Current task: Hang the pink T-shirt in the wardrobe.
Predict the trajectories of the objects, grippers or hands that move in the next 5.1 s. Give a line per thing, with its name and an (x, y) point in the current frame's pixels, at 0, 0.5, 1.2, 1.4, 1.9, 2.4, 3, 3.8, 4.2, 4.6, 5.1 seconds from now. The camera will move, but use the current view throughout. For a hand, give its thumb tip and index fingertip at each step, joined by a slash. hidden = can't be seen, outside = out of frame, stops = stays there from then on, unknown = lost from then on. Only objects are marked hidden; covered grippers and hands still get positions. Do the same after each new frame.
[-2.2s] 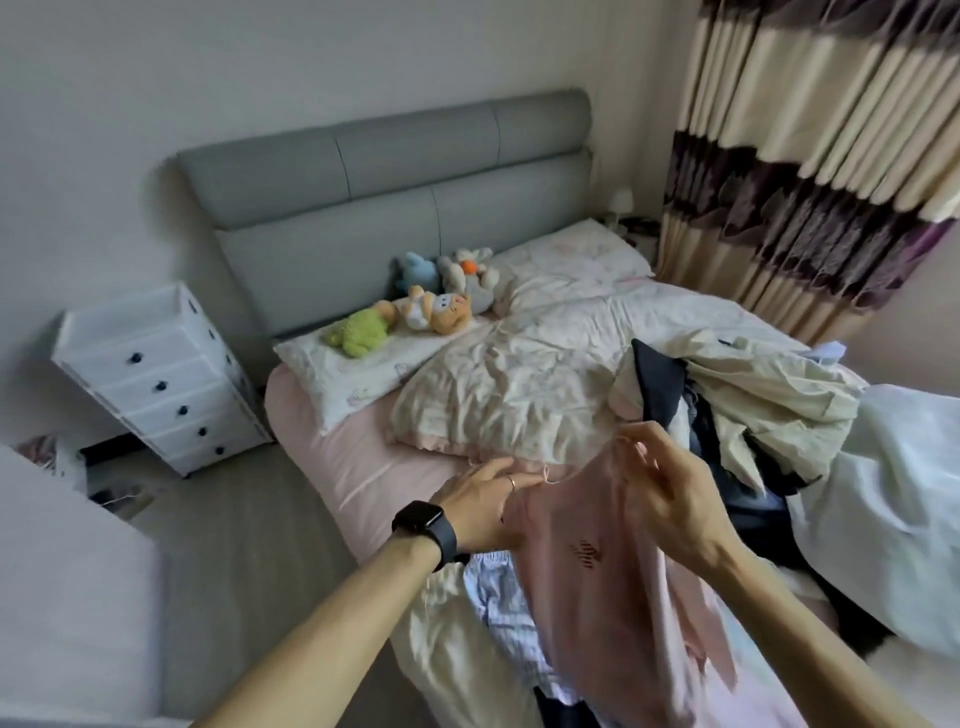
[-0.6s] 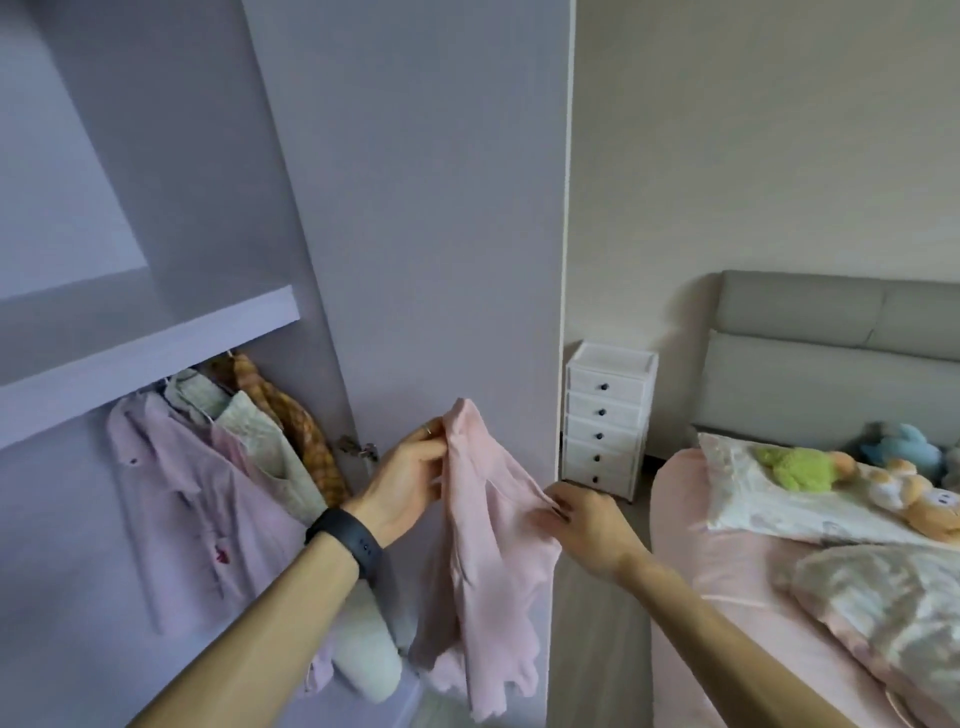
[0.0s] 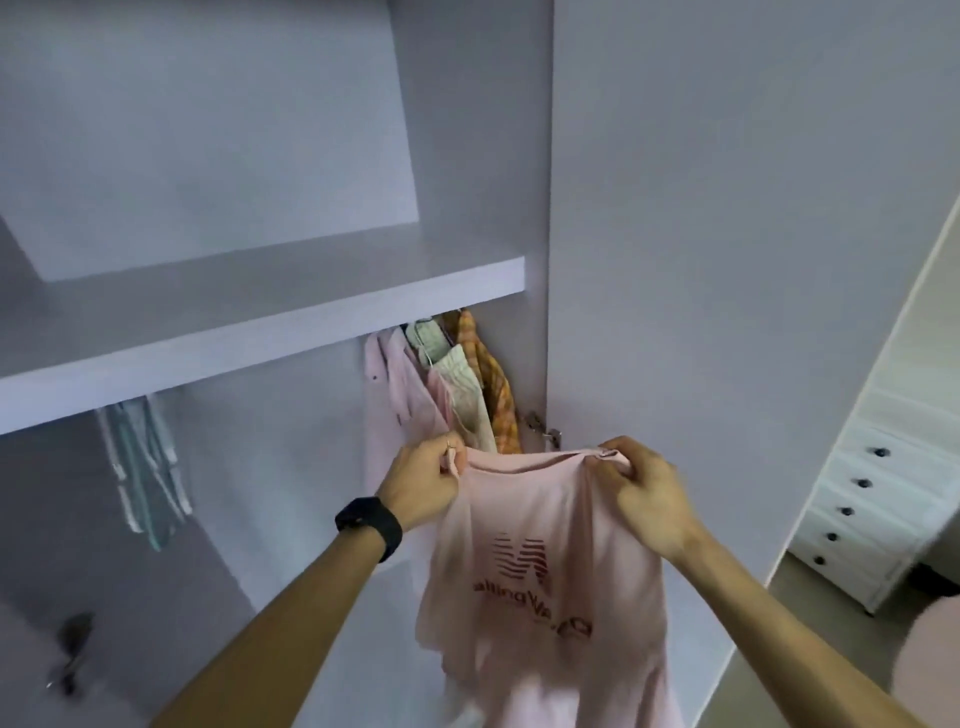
pink T-shirt: (547, 585) (492, 604) (361, 651) (295, 674) (242, 675) (159, 683) outside outside (296, 724) outside outside
white wire hanger: hidden hidden hidden hidden hidden hidden (146, 451) (258, 435) (333, 537) (410, 574) (469, 594)
left hand: (437, 474)/(458, 476) (384, 552)/(377, 533) (240, 569)/(234, 559) (238, 554)/(220, 520) (188, 561)/(183, 556) outside outside (10, 634)/(7, 624) (278, 599)/(277, 623) (392, 636)/(398, 630) (448, 635)/(451, 637)
right hand: (594, 461)/(590, 466) (511, 478)/(511, 483) (408, 493)/(409, 491) (302, 535)/(303, 531) (212, 559)/(213, 551) (213, 500)/(210, 482) (158, 504)/(168, 509) (286, 450)/(296, 487) (430, 555)/(472, 592) (520, 620)/(563, 661) (495, 546)/(485, 561)

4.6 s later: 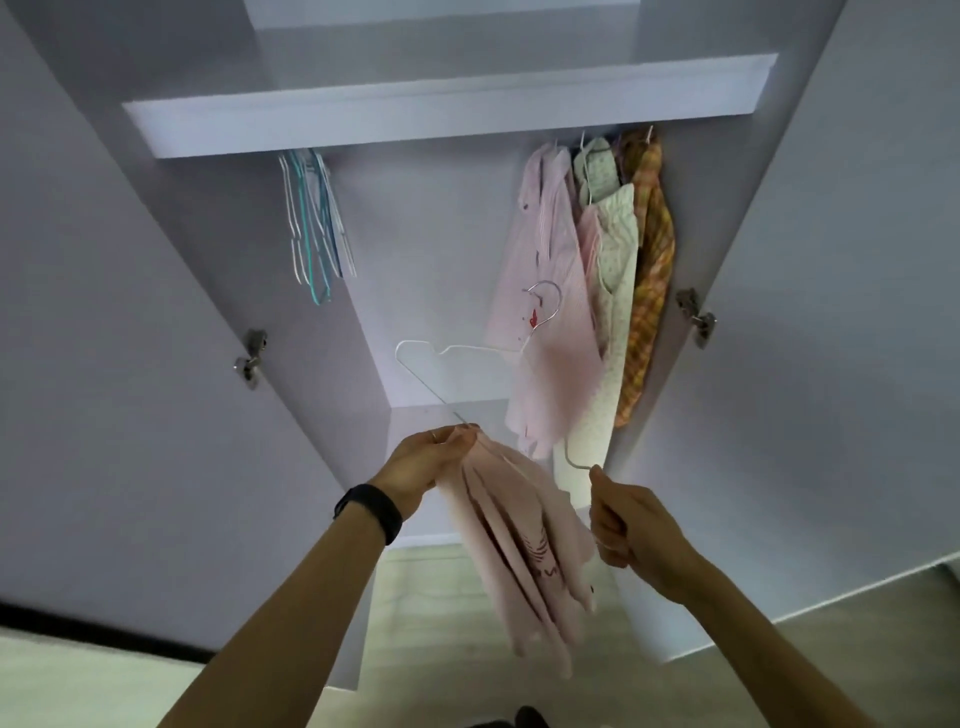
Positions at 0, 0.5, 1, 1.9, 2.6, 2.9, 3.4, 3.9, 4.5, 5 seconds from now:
pink T-shirt: (522, 537) (520, 567) (513, 513) (521, 475) (541, 482) (543, 486) (513, 444) (534, 372) (532, 347) (589, 370)
white wire hanger: (502, 390) (552, 432) (595, 438) (618, 369) (647, 404) (643, 419) (651, 216) (548, 203) (577, 216) (590, 232)
left hand: (472, 436)/(480, 435) (521, 457)/(523, 460) (514, 427)/(513, 435) (459, 417)/(440, 421) (445, 415)/(453, 421) (461, 361)/(461, 366) (526, 292)/(531, 300) (477, 178)/(484, 186) (384, 146)/(396, 152) (434, 184)/(436, 189)
right hand: (594, 473)/(622, 526) (595, 400)/(579, 412) (551, 419)/(552, 412) (598, 338)/(609, 355) (623, 367)/(623, 385) (616, 382)/(617, 402) (702, 212)/(696, 231) (598, 209)/(602, 225) (625, 192)/(624, 223) (577, 187)/(602, 208)

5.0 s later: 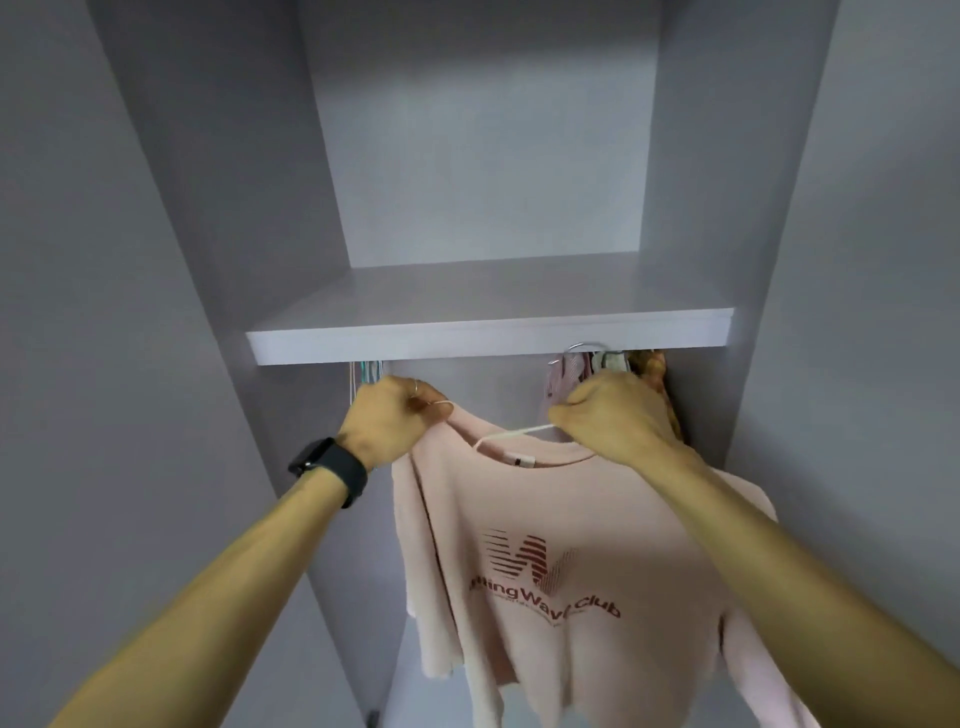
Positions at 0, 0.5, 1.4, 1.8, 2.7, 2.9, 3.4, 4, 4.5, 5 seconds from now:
pink T-shirt: (570, 578) (545, 575) (486, 612) (491, 616) (479, 631) (483, 633) (502, 649) (483, 631) (476, 587) (522, 535)
white wire hanger: (570, 447) (549, 432) (475, 465) (476, 466) (463, 493) (463, 500) (490, 505) (473, 504) (478, 468) (512, 440)
left hand: (445, 404)/(447, 406) (498, 437)/(491, 437) (488, 416)/(478, 441) (490, 416)/(484, 444) (474, 442)/(472, 465) (475, 451)/(474, 472) (497, 454)/(500, 476) (487, 468)/(475, 481) (445, 432)/(447, 384) (461, 383)/(455, 341)
right hand: (558, 412)/(581, 428) (546, 386)/(553, 414) (581, 460)/(607, 486) (585, 452)/(605, 479) (551, 500)/(549, 501) (554, 499)/(551, 498) (578, 518)/(569, 508) (535, 525)/(537, 528) (524, 491)/(530, 494) (532, 458)/(538, 465)

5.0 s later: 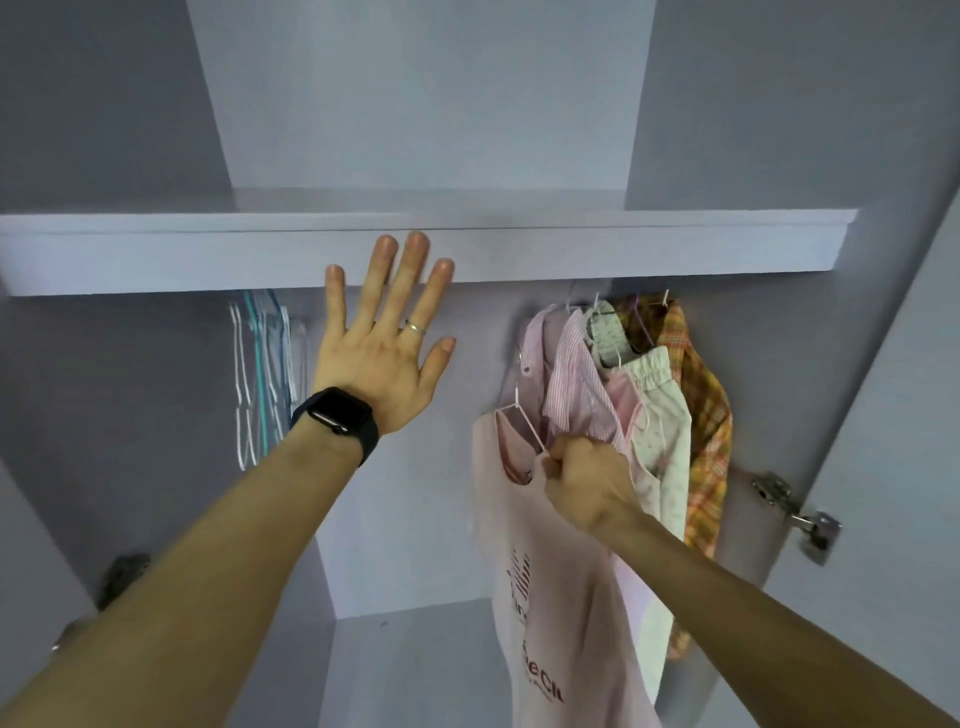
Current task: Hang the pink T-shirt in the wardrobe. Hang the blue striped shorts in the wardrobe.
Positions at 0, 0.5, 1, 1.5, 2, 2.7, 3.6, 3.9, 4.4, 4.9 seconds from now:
pink T-shirt: (552, 578) (527, 442) (517, 462) (520, 493) (525, 467) stops
white wire hanger: (522, 428) (547, 324) (532, 335) stops
left hand: (445, 334)/(437, 257) (446, 330)/(438, 259) (438, 331)/(432, 259) (462, 336)/(436, 257) outside unknown
right hand: (549, 453)/(554, 463) (558, 348)/(565, 355) (531, 384)/(549, 361) (576, 462)/(568, 435) outside unknown

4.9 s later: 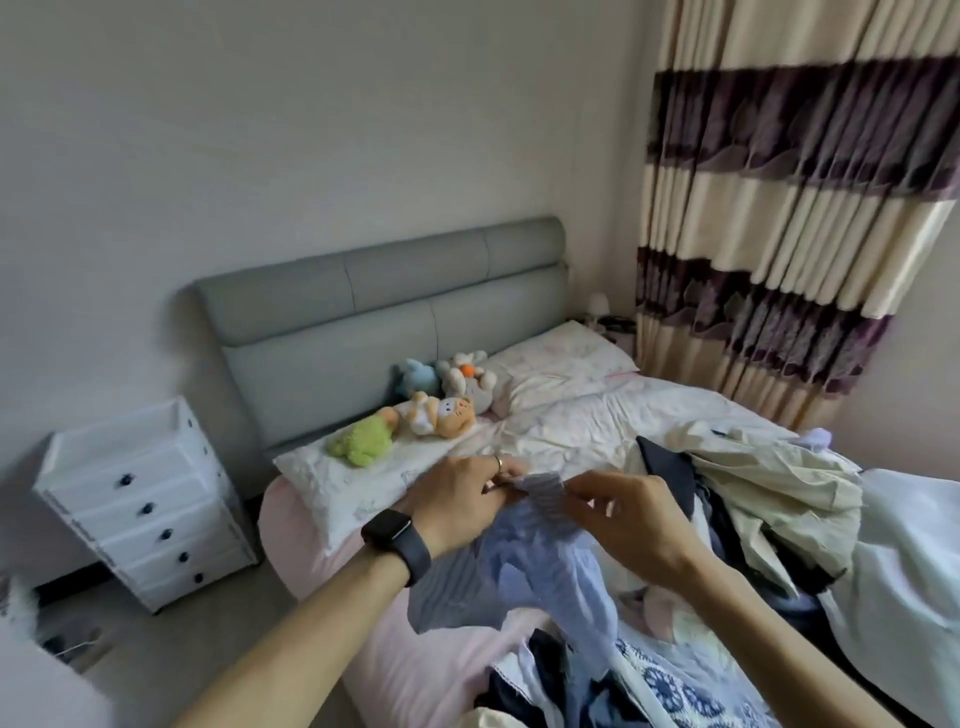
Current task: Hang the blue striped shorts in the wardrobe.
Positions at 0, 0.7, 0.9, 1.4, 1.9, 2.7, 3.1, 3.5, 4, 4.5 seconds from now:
blue striped shorts: (525, 563) outside outside hidden hidden hidden hidden hidden hidden hidden
left hand: (512, 484)/(529, 472) outside outside unknown
right hand: (561, 504)/(560, 498) outside outside unknown

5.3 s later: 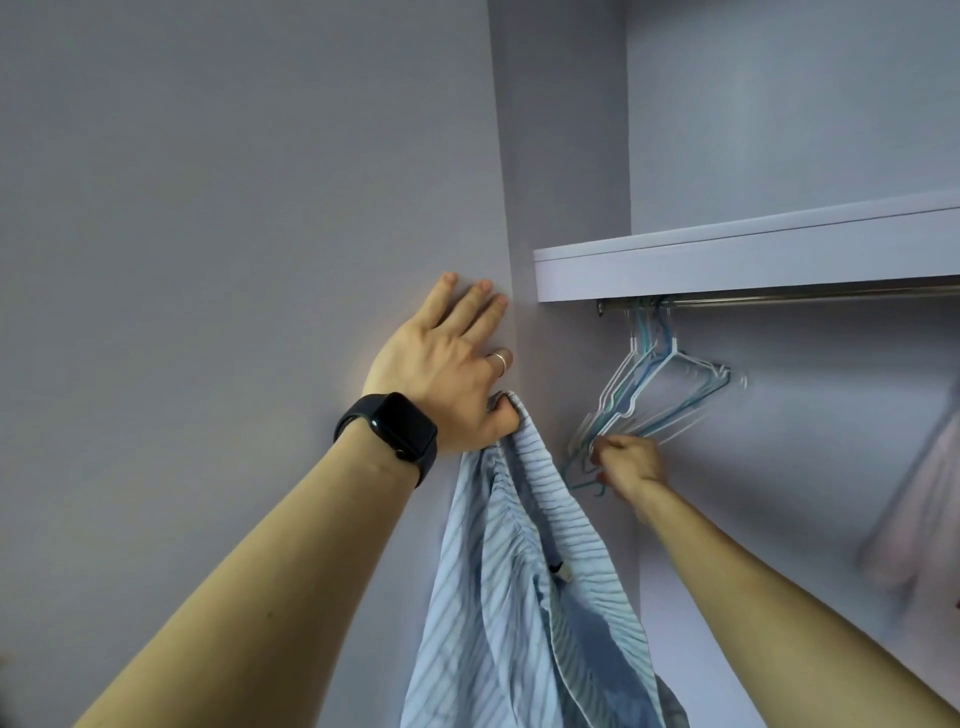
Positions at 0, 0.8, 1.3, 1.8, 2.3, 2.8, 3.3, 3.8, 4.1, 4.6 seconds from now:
blue striped shorts: (528, 593) (518, 633) outside hidden hidden hidden hidden hidden hidden hidden
white wire hanger: (660, 398) (812, 433) hidden hidden hidden hidden outside hidden hidden hidden
left hand: (522, 393)/(511, 336) (519, 406)/(500, 421) outside outside unknown
right hand: (595, 443)/(588, 459) (861, 529)/(857, 632) unknown

